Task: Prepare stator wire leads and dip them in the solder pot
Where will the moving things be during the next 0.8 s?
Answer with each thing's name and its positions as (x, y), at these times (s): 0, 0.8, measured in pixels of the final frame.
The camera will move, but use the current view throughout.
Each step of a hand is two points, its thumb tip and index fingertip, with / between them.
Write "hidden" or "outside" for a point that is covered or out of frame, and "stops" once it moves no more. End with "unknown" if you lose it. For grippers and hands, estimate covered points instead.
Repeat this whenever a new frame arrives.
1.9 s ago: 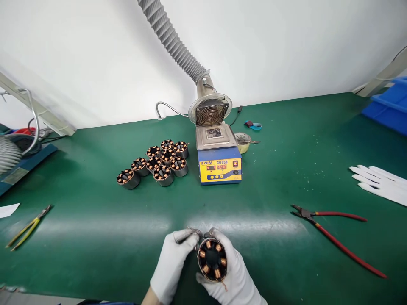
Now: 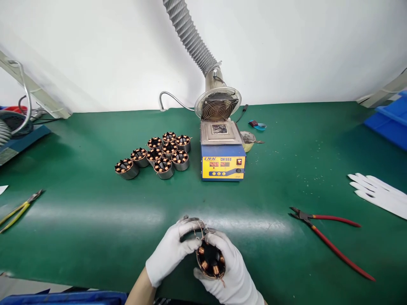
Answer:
left hand: (206, 239)/(208, 228) (205, 239)/(201, 219)

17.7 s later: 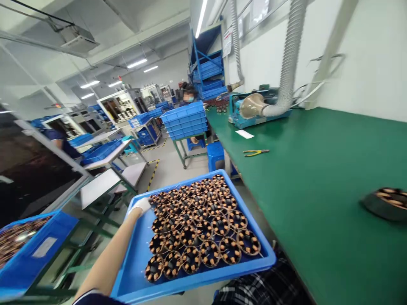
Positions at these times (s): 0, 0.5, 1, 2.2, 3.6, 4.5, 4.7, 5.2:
copper-wound steel stator: (388, 204) (388, 204) outside hidden hidden hidden hidden hidden
left hand: (155, 199)/(152, 200) (358, 206)/(361, 183) outside unknown

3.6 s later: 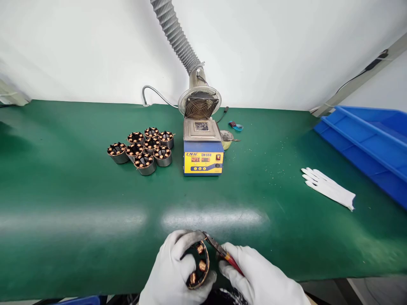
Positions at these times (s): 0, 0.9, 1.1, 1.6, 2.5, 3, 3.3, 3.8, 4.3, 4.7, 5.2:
copper-wound steel stator: (195, 264) (200, 267) (201, 267) (200, 235) (200, 233) (204, 235) (204, 232) (204, 231) (209, 229) (206, 233) (198, 244)
red-handled cutting pliers: (228, 257) (256, 231) (260, 204) (272, 199) stops
right hand: (223, 262)/(223, 265) (246, 225)/(240, 223) (254, 200)/(257, 202) (207, 237)/(188, 225) (207, 225)/(191, 218) (211, 223)/(191, 223) (213, 215)/(193, 217) (212, 216)/(189, 225) (217, 213)/(194, 219) (216, 215)/(190, 228) (202, 239)/(191, 226)

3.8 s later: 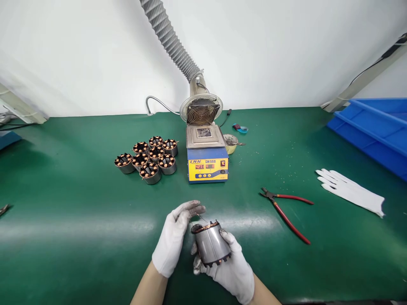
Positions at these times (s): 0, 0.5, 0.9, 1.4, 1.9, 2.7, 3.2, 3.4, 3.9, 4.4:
copper-wound steel stator: (211, 243) (217, 240) (214, 245) (205, 258) (199, 253) stops
left hand: (190, 215)/(199, 205) (185, 215)/(181, 204) (198, 223)/(197, 219) (193, 225)/(190, 225) (181, 212)/(187, 214) (194, 223)/(193, 219) (203, 227)/(200, 215) (193, 218)/(191, 217) (190, 226)/(195, 223) (197, 229)/(200, 220)
right hand: (219, 227)/(195, 238) (224, 224)/(200, 231) (222, 226)/(196, 240) (209, 253)/(197, 239) (188, 264)/(203, 227) (191, 265)/(207, 219) (192, 262)/(207, 219) (191, 263)/(203, 222) (192, 263)/(203, 225) (192, 262)/(203, 229)

